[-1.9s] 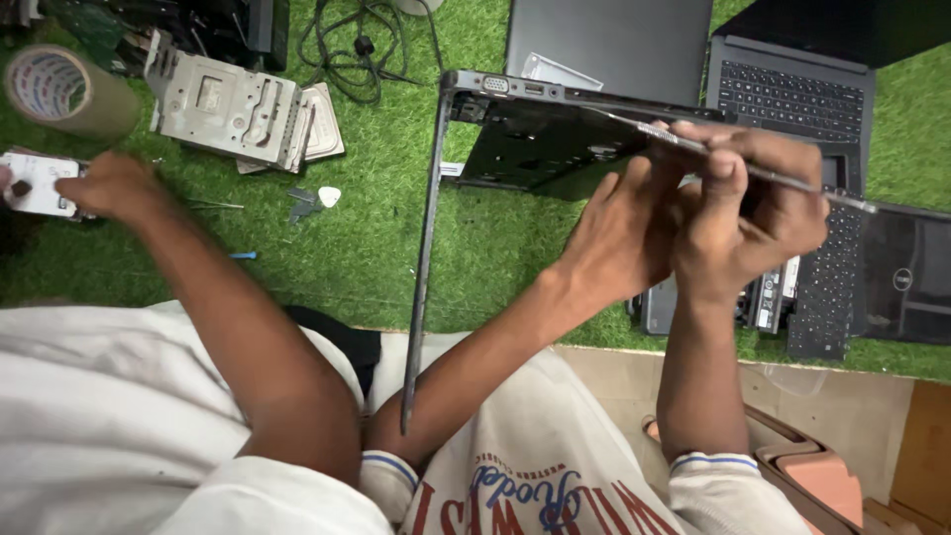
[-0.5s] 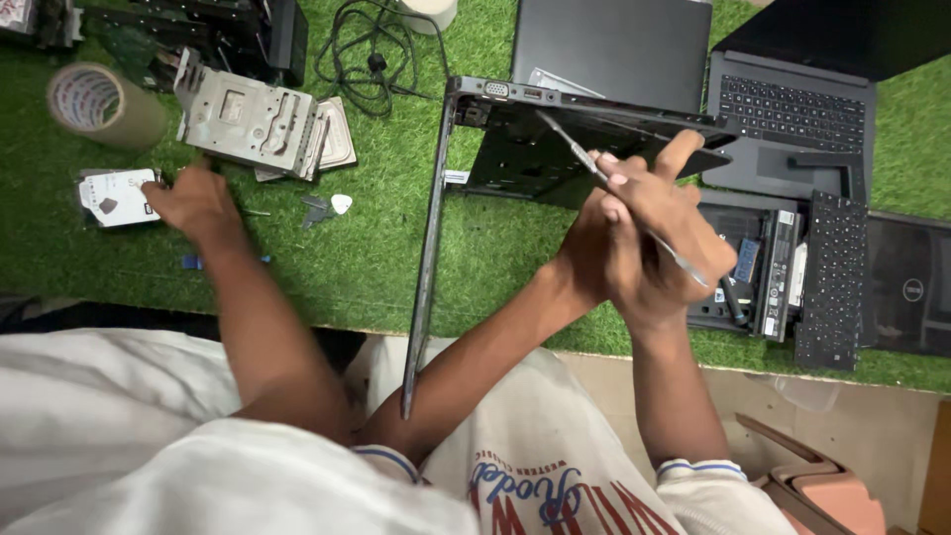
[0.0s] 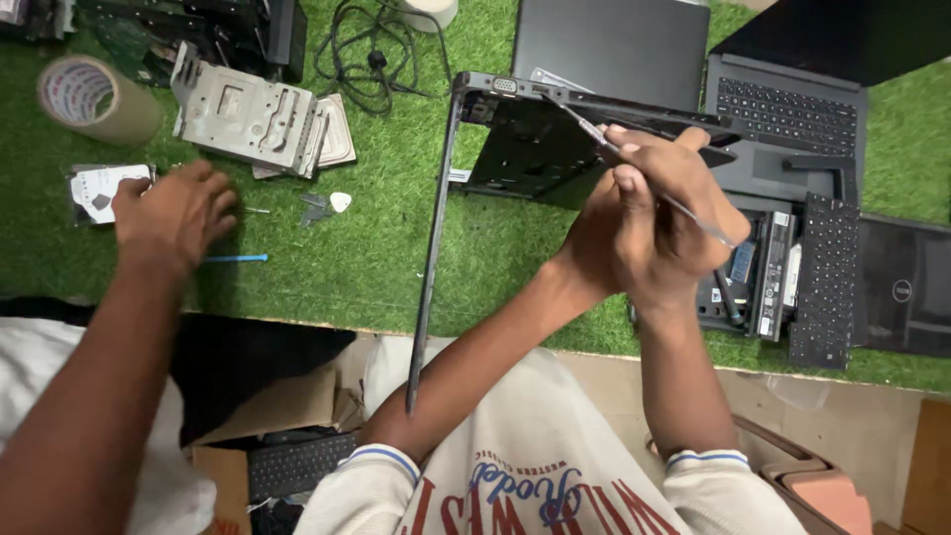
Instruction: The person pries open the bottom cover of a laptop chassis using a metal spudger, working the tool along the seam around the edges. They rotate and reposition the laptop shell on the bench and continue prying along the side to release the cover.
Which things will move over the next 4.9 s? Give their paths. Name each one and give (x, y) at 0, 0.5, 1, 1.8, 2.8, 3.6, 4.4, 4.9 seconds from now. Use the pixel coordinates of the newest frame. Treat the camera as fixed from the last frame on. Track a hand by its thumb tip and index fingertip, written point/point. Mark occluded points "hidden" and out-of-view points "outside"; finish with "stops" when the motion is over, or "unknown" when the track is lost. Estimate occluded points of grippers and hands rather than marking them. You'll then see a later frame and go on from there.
metal spudger: (642, 169) (597, 33) (590, 25) (603, 35) (598, 19) (719, 176) (653, 99) (590, 53)
left hand: (685, 214)/(688, 161) (678, 214)/(690, 184) (666, 225)/(676, 206) (661, 244)/(673, 219) (681, 225)/(686, 191) (676, 231)/(679, 205) (685, 233)/(685, 191) (681, 227)/(685, 197)
right hand: (631, 157)/(636, 152) outside/(627, 0) outside outside/(621, 21) outside (727, 168)/(723, 162) (616, 69)/(618, 77) unknown

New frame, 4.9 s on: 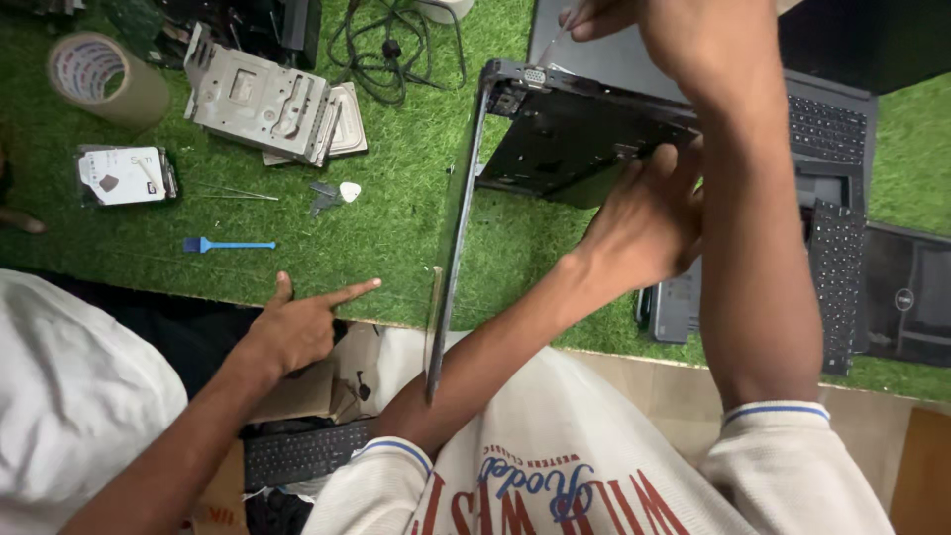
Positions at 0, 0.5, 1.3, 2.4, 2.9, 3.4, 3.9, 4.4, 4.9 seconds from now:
metal spudger: (629, 45) (581, 12) (633, 167) (617, 207) (666, 133) outside (612, 2) outside (820, 24)
left hand: (699, 225)/(705, 194) (685, 237)/(702, 192) (502, 89)/(506, 54) (498, 95)/(519, 58) (488, 113)/(510, 72) (484, 105)/(500, 67) (504, 81)/(507, 71) (465, 27)/(473, 7) (425, 73)/(427, 37)

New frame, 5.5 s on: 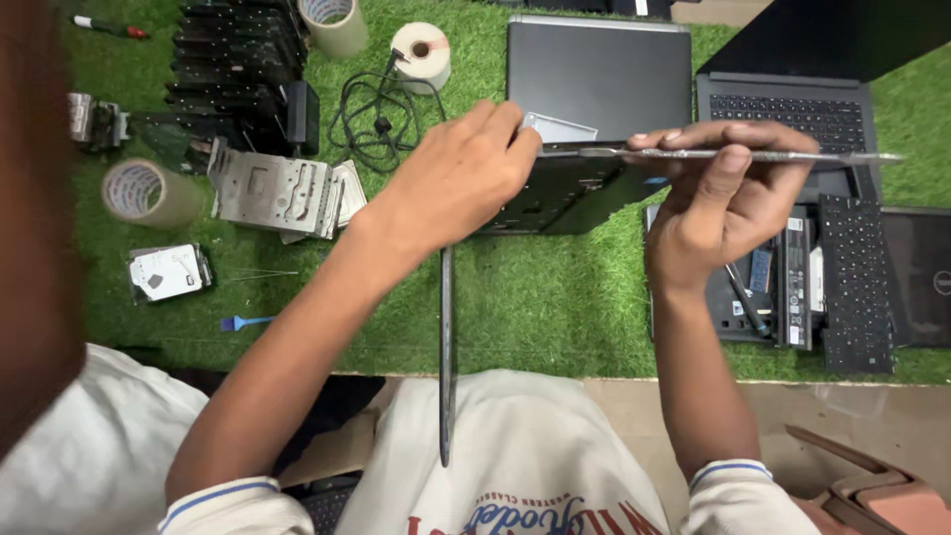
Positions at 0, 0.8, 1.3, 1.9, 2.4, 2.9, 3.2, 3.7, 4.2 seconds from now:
black Dell laptop chassis: (542, 193) (518, 191) (502, 190) (508, 186) (507, 197) (508, 187) (508, 188) (510, 188) (512, 195)
metal spudger: (736, 155) (631, 151) (551, 98) (548, 49) (551, 138) (590, 149) (595, 127) (516, 53) (657, 129)
left hand: (502, 163)/(509, 147) (481, 162)/(488, 132) (464, 161)/(471, 128) (461, 153)/(468, 127) (462, 163)/(471, 135) (462, 155)/(471, 128) (464, 155)/(471, 128) (454, 159)/(470, 130) (484, 177)/(485, 139)
right hand: (738, 148)/(735, 144) (612, 144)/(623, 137) (509, 116)/(523, 106) (536, 19)/(544, 12) (542, 116)/(543, 118) (570, 139)/(574, 132) (563, 111)/(569, 108) outside/(514, 16) (642, 116)/(646, 112)

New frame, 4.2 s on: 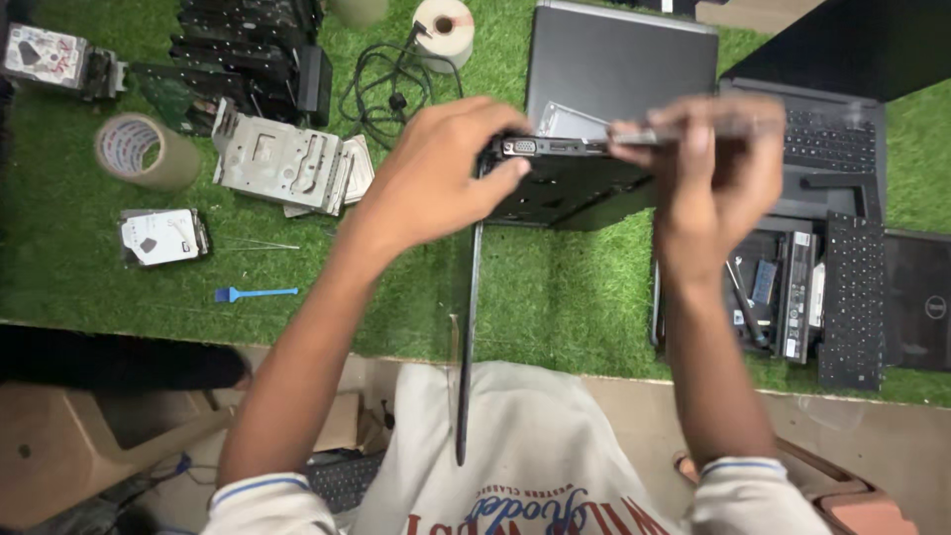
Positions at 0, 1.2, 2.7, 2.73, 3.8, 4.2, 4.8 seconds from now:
metal spudger: (706, 134) (595, 75) (647, 195) (648, 184) (671, 210) (638, 212) (585, 112)
left hand: (518, 166)/(523, 128) (510, 152)/(530, 129) (499, 140)/(525, 118) (497, 142)/(525, 118) (499, 138)/(522, 119) stops
right hand: (694, 120)/(694, 115) (607, 28)/(609, 45) (624, 175)/(636, 172) (628, 165)/(638, 161) (659, 201)/(674, 198) (626, 202)/(640, 198) (606, 84)/(616, 87)

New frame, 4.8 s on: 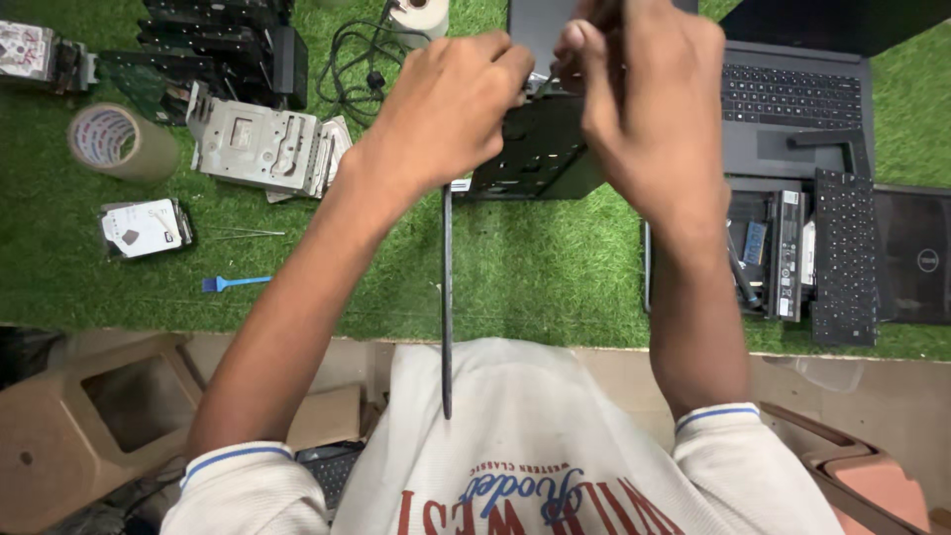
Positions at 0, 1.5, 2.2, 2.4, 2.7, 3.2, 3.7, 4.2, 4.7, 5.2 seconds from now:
black Dell laptop chassis: (528, 149) (533, 155) (533, 156) (533, 170) (537, 154) (540, 153) (546, 154) (539, 153) (534, 162) (530, 163)
metal spudger: (568, 56) (620, 208) (585, 109) (577, 139) (692, 25) (809, 165) (608, 297) stops
left hand: (482, 96)/(505, 75) (507, 97)/(509, 73) (510, 99)/(513, 82) (496, 109)/(517, 85) (517, 109)/(513, 89) (519, 113)/(515, 94) (502, 129)/(511, 87) (478, 146)/(486, 85) (469, 140)/(483, 85) (464, 142)/(480, 83)
right hand: (587, 24)/(597, 26) (612, 137)/(627, 137) (605, 19)/(587, 35) (578, 16)/(579, 42) outside (751, 181)/(746, 186) (589, 286)/(610, 289) (582, 219)/(586, 209) (594, 210)/(627, 190) (606, 216)/(616, 206)

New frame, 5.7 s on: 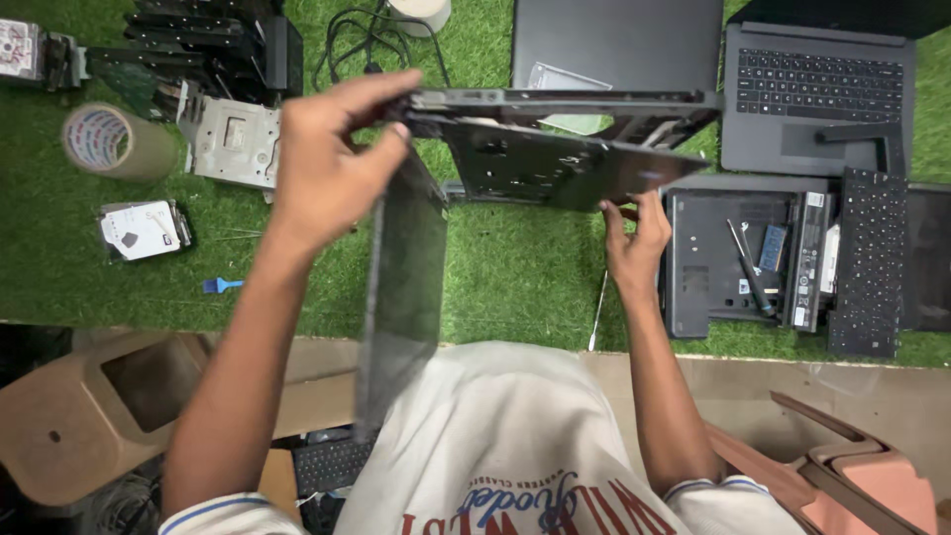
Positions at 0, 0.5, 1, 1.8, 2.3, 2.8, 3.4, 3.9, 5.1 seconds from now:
black Dell laptop chassis: (493, 166) (412, 183) (376, 185) (329, 206) (331, 190) (494, 185) (483, 206) stops
left hand: (396, 127)/(411, 72) (275, 125)/(297, 77) (241, 126)/(251, 78) (169, 185)/(167, 154) (178, 177)/(160, 150) (399, 148)/(401, 114) (359, 155)/(352, 127) (363, 111)/(324, 99) (358, 157)/(355, 158)
right hand: (606, 201)/(620, 194) (572, 244)/(576, 234) (453, 275)/(446, 279) (424, 259)/(439, 263) (463, 216)/(466, 223) (586, 219)/(589, 233) (578, 251)/(594, 245) (623, 173)/(662, 150) (645, 160)/(665, 161)

